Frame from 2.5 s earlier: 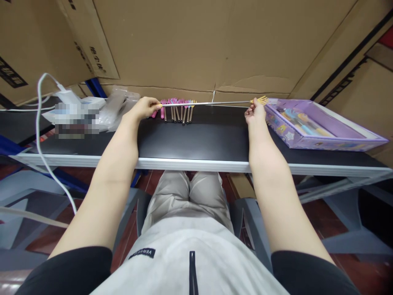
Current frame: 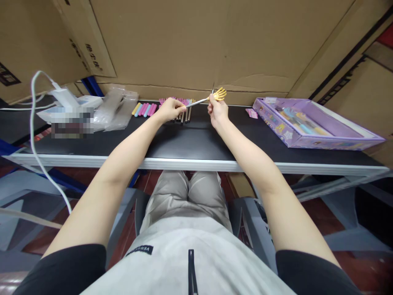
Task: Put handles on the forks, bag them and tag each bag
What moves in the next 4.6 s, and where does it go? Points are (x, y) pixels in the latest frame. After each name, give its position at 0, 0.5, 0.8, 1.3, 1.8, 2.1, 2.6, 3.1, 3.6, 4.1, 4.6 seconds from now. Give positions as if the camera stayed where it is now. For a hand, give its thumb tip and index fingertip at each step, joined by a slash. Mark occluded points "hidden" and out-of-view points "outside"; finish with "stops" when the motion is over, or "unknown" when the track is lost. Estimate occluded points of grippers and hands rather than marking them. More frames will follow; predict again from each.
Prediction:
yellow telescopic fork with yellow handle: (195, 103) (198, 98) (198, 102) (197, 102) (199, 104) (199, 110) (212, 113) (208, 114) stops
left hand: (186, 111)/(184, 115) (172, 103)/(172, 106) unknown
right hand: (204, 87)/(211, 99) (233, 75)/(230, 92) (253, 96)/(252, 102) (221, 82)/(220, 96) (208, 87)/(213, 100) (209, 87)/(214, 101) (219, 87)/(218, 99) (227, 98)/(227, 101) (225, 102)/(224, 103) (217, 116)/(218, 114) unknown

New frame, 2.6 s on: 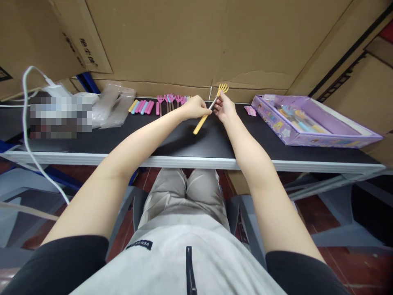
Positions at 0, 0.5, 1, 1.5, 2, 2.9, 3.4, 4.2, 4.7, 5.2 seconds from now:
left hand: (208, 114)/(204, 116) (209, 111)/(204, 108) (206, 110)/(202, 107) (157, 103)/(154, 98) (161, 108)/(162, 105) (148, 101)/(147, 100) (131, 91)/(130, 87) (158, 91)/(152, 113) unknown
right hand: (218, 82)/(216, 95) (225, 94)/(226, 98) (223, 99)/(222, 100) (216, 113)/(216, 111) unknown

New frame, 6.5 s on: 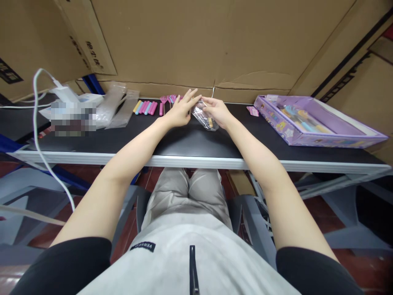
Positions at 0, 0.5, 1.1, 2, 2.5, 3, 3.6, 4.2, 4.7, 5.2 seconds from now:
clear plastic sleeve bag: (200, 114) (195, 111) (182, 101) (177, 108) (174, 112) (169, 113) (167, 113) (168, 114) stops
left hand: (192, 115)/(203, 96) (193, 114)/(201, 102) (178, 106)/(186, 94) (177, 113)/(183, 103) (176, 117)/(180, 103) (188, 119)/(189, 106) (190, 119)/(192, 106) (192, 121)/(193, 106) (195, 122)/(197, 108) (196, 125)/(198, 106)
right hand: (197, 108)/(194, 97) (198, 111)/(198, 107) (207, 107)/(209, 101) (206, 108)/(207, 102) (205, 117)/(204, 109) (201, 118)/(202, 113) (200, 113)/(202, 109) (202, 114)/(200, 110) (198, 115)/(199, 111) (198, 116)/(199, 111)

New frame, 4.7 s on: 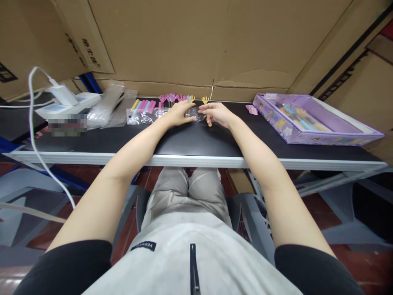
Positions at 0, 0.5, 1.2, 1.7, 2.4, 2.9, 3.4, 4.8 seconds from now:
yellow telescopic fork with yellow handle: (208, 112) (208, 112) (208, 112) (208, 112) (208, 112) (208, 111) (210, 111) (220, 104)
clear plastic sleeve bag: (166, 116) (166, 116) (170, 111) (172, 109) (166, 109) (166, 110) (166, 110) (161, 109)
left hand: (194, 121)/(196, 106) (196, 124)/(197, 105) (193, 120)/(198, 101) (193, 114)/(196, 103) (188, 113)/(184, 108) (187, 115)/(183, 110) (186, 116)/(181, 112) (183, 117)/(176, 111)
right hand: (197, 114)/(198, 110) (197, 115)/(198, 110) (196, 109)/(200, 109) (195, 108)/(202, 107) (207, 112)/(206, 111) (214, 118)/(214, 116) (216, 116)/(215, 115) (226, 103)/(228, 101)

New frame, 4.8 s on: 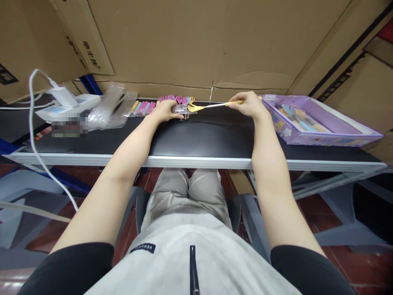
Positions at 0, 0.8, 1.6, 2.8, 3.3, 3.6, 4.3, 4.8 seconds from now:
yellow telescopic fork with yellow handle: (220, 105) (216, 107) (213, 108) (200, 109) (194, 111) (193, 111) (182, 112) (180, 111)
left hand: (183, 118)/(176, 112) (184, 118)/(178, 111) (186, 119)/(178, 112) (187, 118)/(179, 113) (187, 118)/(178, 113) (188, 117)/(179, 114) (190, 119)/(183, 116) (187, 117)/(178, 114)
right hand: (226, 104)/(227, 103) (224, 105)/(224, 105) (221, 107)/(222, 106) (214, 110)/(213, 109) (208, 111)/(208, 109) (207, 111)/(206, 110) (202, 115)/(198, 111) (205, 113)/(205, 111)

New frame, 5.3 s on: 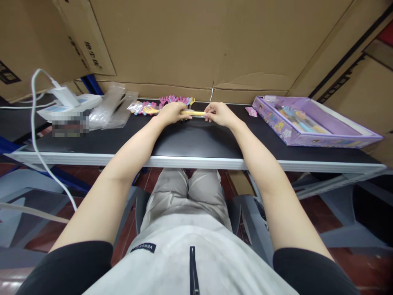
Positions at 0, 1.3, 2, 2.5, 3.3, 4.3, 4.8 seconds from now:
yellow telescopic fork with yellow handle: (176, 112) (175, 113) (181, 116) (181, 116) (185, 114) (190, 107) (187, 108)
clear plastic sleeve bag: (168, 111) (171, 112) (176, 114) (176, 115) (182, 113) (189, 105) (188, 104)
left hand: (192, 119)/(183, 116) (193, 121)/(186, 117) (199, 126)/(193, 121) (200, 127)/(194, 121) (199, 120)/(196, 112) (198, 108)/(191, 113) (189, 112)/(188, 112)
right hand: (199, 116)/(202, 116) (200, 116)/(203, 117) (191, 117)/(199, 122) (189, 121)/(200, 125) (192, 119)/(202, 119) (188, 119)/(198, 115) (195, 113)/(201, 114)

